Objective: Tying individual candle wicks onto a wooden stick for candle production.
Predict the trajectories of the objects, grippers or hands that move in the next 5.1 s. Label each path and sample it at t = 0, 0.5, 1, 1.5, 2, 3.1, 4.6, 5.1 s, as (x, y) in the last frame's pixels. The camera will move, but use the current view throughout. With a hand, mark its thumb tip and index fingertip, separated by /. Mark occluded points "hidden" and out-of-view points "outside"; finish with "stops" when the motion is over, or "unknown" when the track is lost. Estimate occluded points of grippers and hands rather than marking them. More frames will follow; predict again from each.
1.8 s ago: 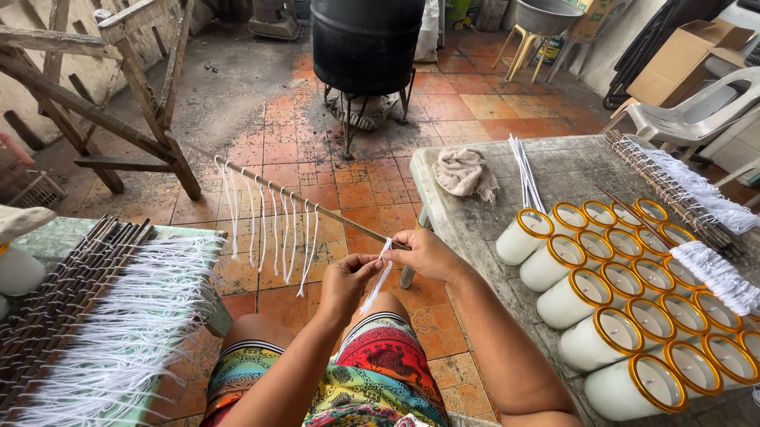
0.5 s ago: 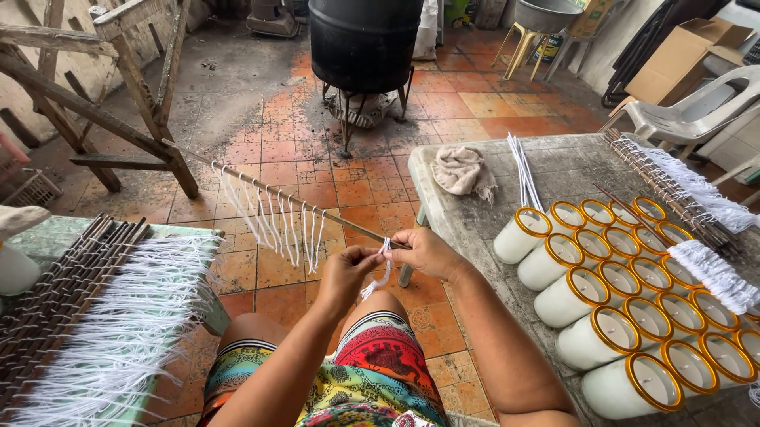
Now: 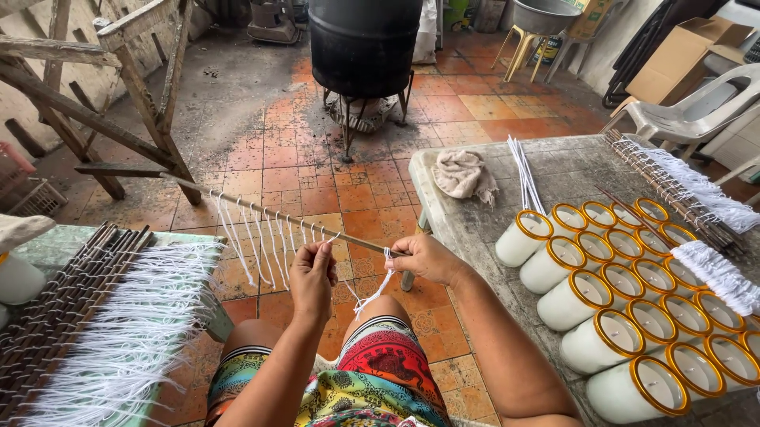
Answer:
wooden stick with white wicks: (283, 217) (302, 193) (285, 190) (282, 189) (285, 179) (282, 185) (291, 190) (287, 205)
left hand: (325, 246)/(330, 248) (336, 303)/(338, 301) (387, 269)/(378, 257) (372, 260)/(374, 263) (376, 267)/(373, 267) (324, 259)/(329, 258) (357, 267)/(354, 279) (358, 251)/(363, 251)
right hand: (386, 265)/(388, 267) (389, 253)/(394, 260) (380, 260)/(382, 260) (381, 260)/(379, 257) (378, 255)/(380, 255) (382, 260)/(383, 257) (386, 243)/(386, 254) (383, 249)/(376, 245)

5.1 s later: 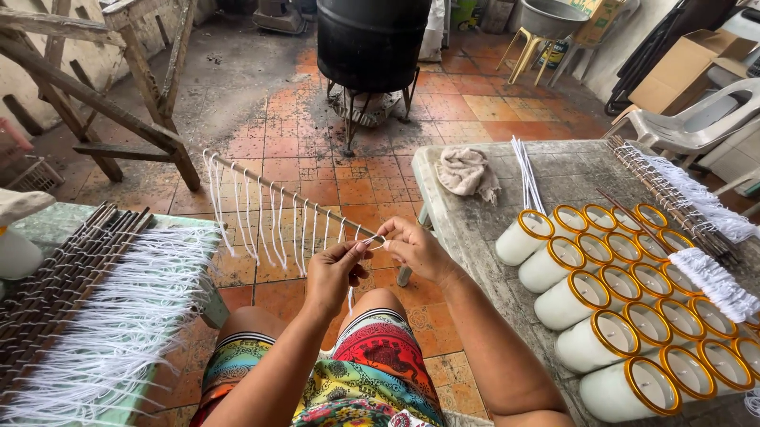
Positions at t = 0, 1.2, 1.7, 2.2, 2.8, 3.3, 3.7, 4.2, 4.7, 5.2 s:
wooden stick with white wicks: (291, 196) (266, 257) (269, 248) (283, 249) (281, 243) stops
left hand: (361, 245)/(364, 245) (269, 310)/(279, 306) (171, 283)/(192, 251) (171, 283)/(180, 245) (207, 277)/(205, 233) (233, 279)/(242, 235) (232, 278)/(236, 229) (255, 278)/(255, 229) (278, 277)/(283, 230) (285, 279)/(292, 232)
right hand: (385, 245)/(378, 240) (396, 249)/(402, 252) (395, 247)/(396, 249) (403, 246)/(404, 247) stops

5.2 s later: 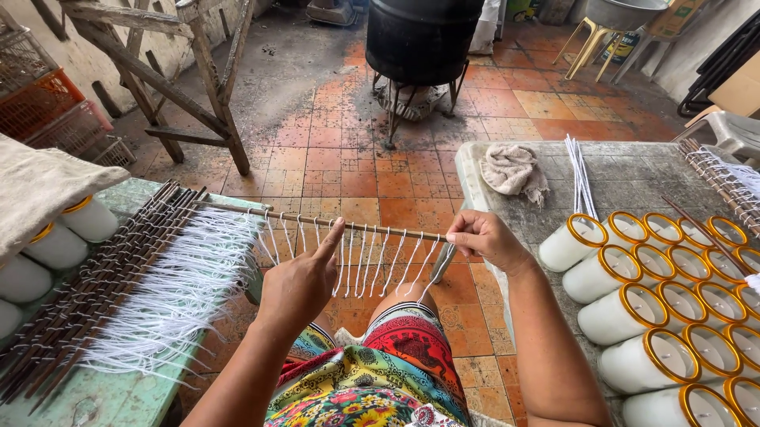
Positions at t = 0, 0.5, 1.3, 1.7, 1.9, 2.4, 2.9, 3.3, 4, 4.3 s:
wooden stick with white wicks: (327, 223) (323, 225) (318, 229) (312, 232) (307, 235) (318, 257) (247, 266) (149, 253) (218, 251) (212, 246)
left hand: (329, 263)/(339, 219) (342, 263)/(362, 227) (366, 262)/(389, 231) (388, 262)/(410, 237) (400, 264)/(421, 245) (267, 272)/(276, 266) (171, 349)/(172, 329) (102, 309)/(102, 318) (161, 332)/(150, 346) (161, 323)/(156, 321)
right hand: (447, 238)/(447, 238) (445, 241)/(446, 241) (436, 243)/(437, 243) (429, 244)/(431, 246) (430, 235)/(431, 246) (425, 251)/(429, 252) (429, 213)/(426, 200) (427, 218)/(424, 207) (436, 212)/(433, 201) (438, 213)/(436, 203)

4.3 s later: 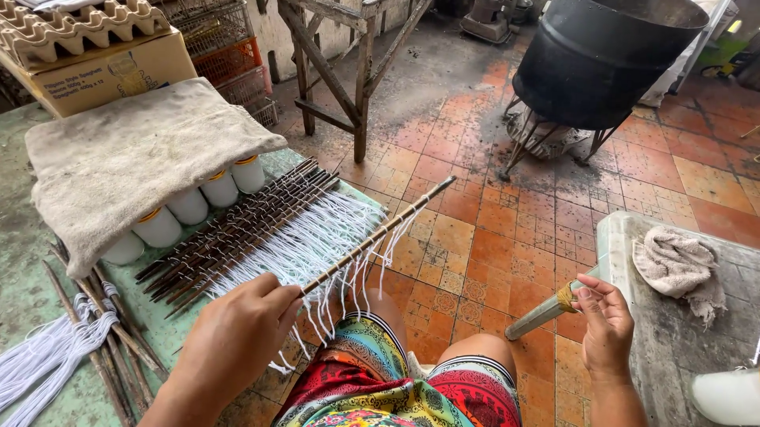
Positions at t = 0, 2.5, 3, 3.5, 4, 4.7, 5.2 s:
wooden stick with bunched white wicks: hidden (103, 365) (105, 333) (178, 145) (403, 183) (373, 201) (422, 182)
left hand: (298, 306)/(294, 301) (117, 347)/(112, 351) (118, 338)/(123, 319) (300, 241)/(291, 207) (408, 175)/(437, 187) (448, 253)/(451, 264) (484, 263)/(482, 274)
right hand: (584, 291)/(584, 278) (258, 345)/(233, 331) (228, 378)/(222, 364) (332, 274)/(315, 236) (514, 244)/(505, 231) (482, 257)/(481, 250) (519, 259)/(511, 260)

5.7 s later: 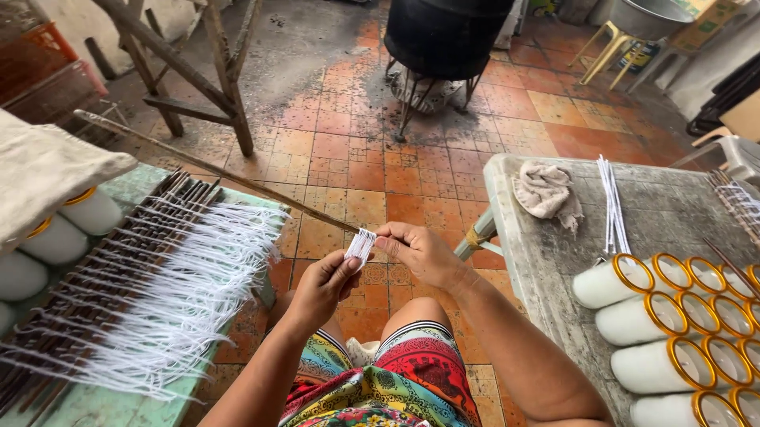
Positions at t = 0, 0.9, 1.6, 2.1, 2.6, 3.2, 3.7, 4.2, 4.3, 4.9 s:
wooden stick with bunched white wicks: (235, 178) (156, 184) (223, 211) (241, 208) (216, 234) (135, 284) outside outside outside outside
left hand: (357, 258)/(361, 276) (317, 263)/(318, 259) (227, 231)/(230, 229) (148, 206)/(150, 208) (89, 250)/(89, 246) outside outside (28, 370)/(32, 403) (83, 332)/(91, 326) (110, 376)/(106, 367)
right hand: (377, 238)/(367, 242) (315, 258)/(321, 259) (343, 247)/(351, 251) (351, 244)/(356, 253) (335, 255)/(343, 261) (287, 279)/(294, 283) (190, 241)/(206, 241) (153, 233)/(165, 233) (150, 243)/(160, 242) (170, 342)/(184, 342)

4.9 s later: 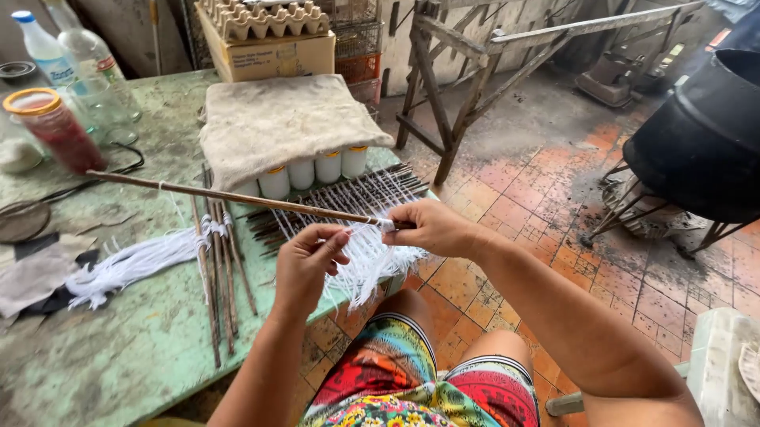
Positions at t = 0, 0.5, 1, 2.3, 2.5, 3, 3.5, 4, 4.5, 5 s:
wooden stick with bunched white wicks: (249, 199) (294, 202) (314, 186) (335, 198) (343, 198) (380, 195) (404, 200) (428, 218) (481, 234) (483, 222)
left hand: (345, 234)/(345, 229) (237, 218)/(250, 216) (248, 213)/(253, 208) (333, 213)/(340, 211) (311, 206)/(318, 202) (346, 235)/(349, 219) (358, 284)/(357, 285) (358, 224)/(386, 198) (409, 232)/(434, 215) (565, 314)/(561, 288)
right hand: (382, 238)/(389, 244) (410, 238)/(415, 246) (435, 221)/(437, 223) (455, 237)/(459, 240) (462, 236)/(464, 240) (491, 241)/(493, 245) (519, 254)/(523, 258) (547, 271)/(541, 273) (589, 298)/(587, 301) (578, 296)/(584, 302)

